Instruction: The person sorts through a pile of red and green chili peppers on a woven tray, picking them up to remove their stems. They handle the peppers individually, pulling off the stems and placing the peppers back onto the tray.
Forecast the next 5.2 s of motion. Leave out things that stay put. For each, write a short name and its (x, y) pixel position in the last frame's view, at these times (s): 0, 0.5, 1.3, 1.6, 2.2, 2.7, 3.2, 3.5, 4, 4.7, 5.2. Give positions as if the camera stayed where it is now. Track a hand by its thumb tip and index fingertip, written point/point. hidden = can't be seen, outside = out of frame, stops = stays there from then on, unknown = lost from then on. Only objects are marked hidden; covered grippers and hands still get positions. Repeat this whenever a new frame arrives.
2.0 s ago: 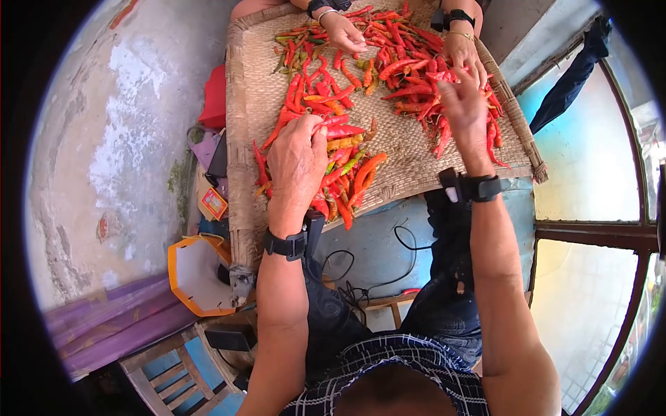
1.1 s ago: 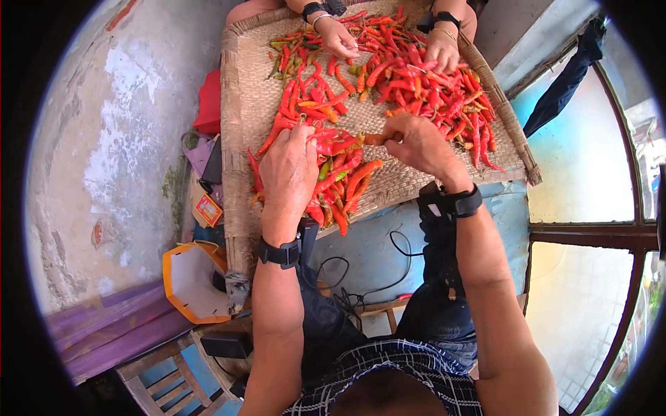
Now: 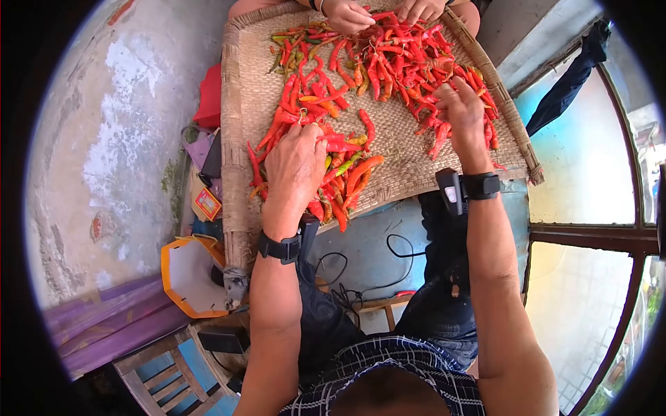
wrinkled yellow chili pepper: (345, 142) (345, 142) (345, 142) (345, 142) (342, 134) (436, 79) stops
thick orange chili pepper: (360, 171) (360, 171) (360, 172) (413, 93) hidden hidden hidden hidden hidden hidden hidden
slender yellow-orange chili pepper: (359, 186) (359, 186) (359, 186) (359, 186) (359, 186) (359, 186) (359, 186) (353, 174) (391, 110) (361, 132) (438, 67)
long smooth red chili pepper: hidden hidden hidden (349, 179) (349, 179) (349, 179) (349, 179) (364, 158) (390, 122) (362, 140) (343, 128)
slim green chili pepper: (349, 163) (349, 163) (349, 163) (349, 163) (349, 163) (349, 163) (346, 170) (354, 163) hidden hidden (371, 147)
glossy crimson chili pepper: (339, 147) (337, 147) (333, 134) (328, 132) (319, 120) (322, 123) (324, 127) (324, 129) (334, 138) (340, 138) (345, 138)
left hand: (320, 143)/(316, 136) (315, 140)/(310, 131) (311, 129)/(307, 123) (304, 127)/(299, 120) (293, 119)/(287, 113) (298, 117)/(293, 113) (300, 119)/(295, 115) (302, 120)/(297, 117) (315, 132)/(308, 123) (336, 145)/(347, 121) (327, 137)/(331, 118)
right hand: (436, 86)/(435, 78) (370, 132)/(375, 129) (380, 162)/(369, 152) (412, 120)/(411, 110) (368, 139)/(365, 136) (383, 162)/(365, 139) (369, 170)/(356, 164) (380, 166)/(373, 157) (423, 124)/(414, 124) (385, 128)/(388, 149) (408, 110)/(416, 97)

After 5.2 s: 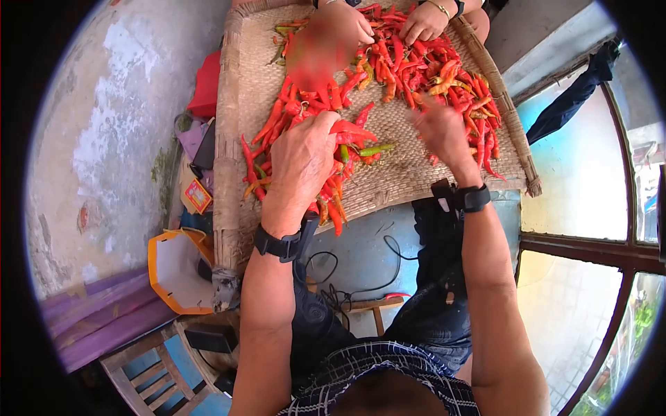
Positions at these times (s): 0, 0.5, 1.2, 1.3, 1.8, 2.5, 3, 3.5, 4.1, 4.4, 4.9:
long smooth red chili pepper: (352, 129) (333, 130) (318, 112) (319, 111) (325, 105) (307, 113) (342, 112) (325, 98) (239, 85) (213, 90) (212, 92)
slim green chili pepper: (375, 150) (408, 109) (432, 59) (432, 59) (432, 59) (432, 59) (432, 59) (432, 59) (432, 59) (432, 59) hidden
glossy crimson chili pepper: (349, 138) (341, 139) (340, 136) (345, 135) (329, 131) (326, 132) (330, 128) (334, 125) (282, 110) (265, 109) (271, 113)
short pinkish-red chili pepper: (363, 114) (363, 114) (363, 114) (363, 114) (363, 114) (381, 112) (396, 111) (432, 81) hidden hidden hidden
tapered orange-red chili pepper: hidden hidden (373, 141) (385, 138) (428, 89) hidden hidden hidden hidden hidden hidden
curved red chili pepper: hidden hidden (367, 154) (367, 154) (367, 154) (367, 154) (367, 154) (367, 154) (376, 140) hidden hidden
left hand: (329, 135)/(334, 116) (324, 128)/(315, 121) (313, 117)/(300, 126) (311, 118)/(300, 127) (311, 114)/(298, 124) (309, 119)/(297, 123) (331, 116)/(329, 112) (319, 104)/(319, 104) (261, 94)/(270, 96) (236, 96)/(247, 92) (241, 96)/(251, 95)
right hand: (412, 113)/(421, 100) (403, 127)/(405, 125) (381, 149)/(386, 145) (392, 147)/(399, 146) (446, 104)/(440, 115) (381, 128)/(370, 117) (396, 132)/(391, 131) (437, 87)/(429, 93) (403, 148)/(403, 143) (435, 100)/(442, 86) (338, 142)/(333, 129)

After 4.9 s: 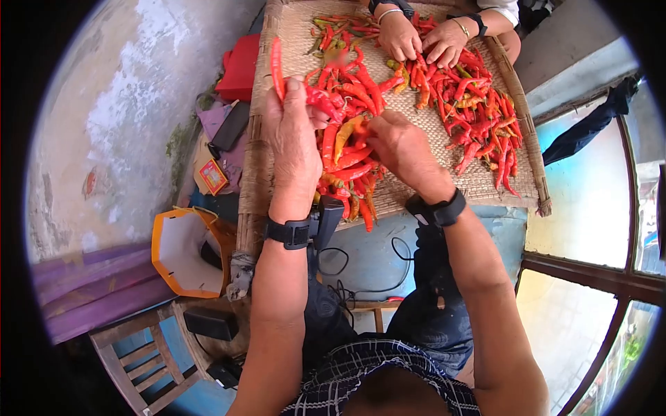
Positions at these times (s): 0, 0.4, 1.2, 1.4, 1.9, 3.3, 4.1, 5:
long smooth red chili pepper: (277, 66) (349, 92) hidden hidden hidden hidden hidden hidden
glossy crimson chili pepper: (321, 101) (366, 102) hidden hidden hidden hidden hidden hidden
pale yellow chili pepper: (353, 122) (353, 122) (353, 122) (353, 122) (353, 122) (476, 83) (461, 80) hidden
small green chili pepper: (380, 152) (380, 152) (380, 152) (380, 152) (380, 152) (380, 152) (423, 129) hidden
left hand: (294, 78)/(301, 79) (360, 106)/(358, 100) (375, 116)/(376, 116) (384, 130)/(382, 131) (353, 137)/(347, 118) (370, 164)/(362, 139) (348, 110)/(349, 98) (321, 89)/(323, 74)
right hand: (375, 140)/(372, 127) (488, 92)/(473, 95) (454, 104)/(444, 100) (397, 139)/(394, 132) (410, 124)/(409, 112) (459, 100)/(460, 95) (422, 126)/(416, 119) (445, 89)/(436, 86)

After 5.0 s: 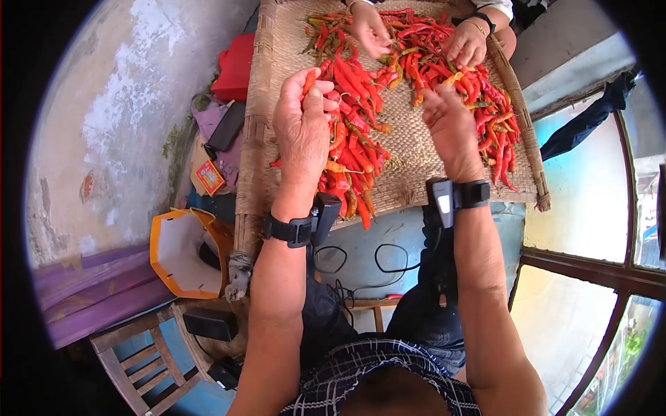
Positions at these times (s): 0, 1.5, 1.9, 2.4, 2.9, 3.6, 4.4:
plump red chili pepper: hidden hidden hidden (349, 123) (320, 84) (299, 76) (361, 109)
left hand: (316, 86)/(318, 72) (328, 112)/(323, 97) (331, 123)/(321, 102) (341, 138)/(332, 124) (329, 92)/(316, 88) (312, 80)/(305, 86) (362, 121)/(350, 108)
right hand: (441, 85)/(432, 82) (396, 129)/(389, 123) (407, 111)/(406, 104) (381, 143)/(380, 147) (381, 110)/(381, 104) (334, 95)/(327, 83) (411, 135)/(407, 122)

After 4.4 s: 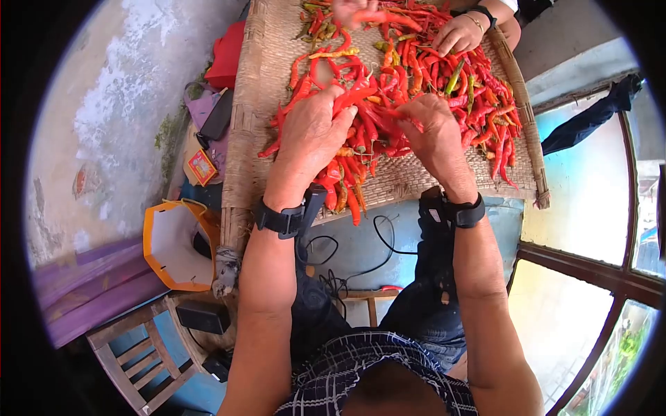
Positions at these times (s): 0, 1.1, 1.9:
right hand: (406, 125)/(403, 111) (411, 114)/(409, 101) (458, 83)/(447, 83)

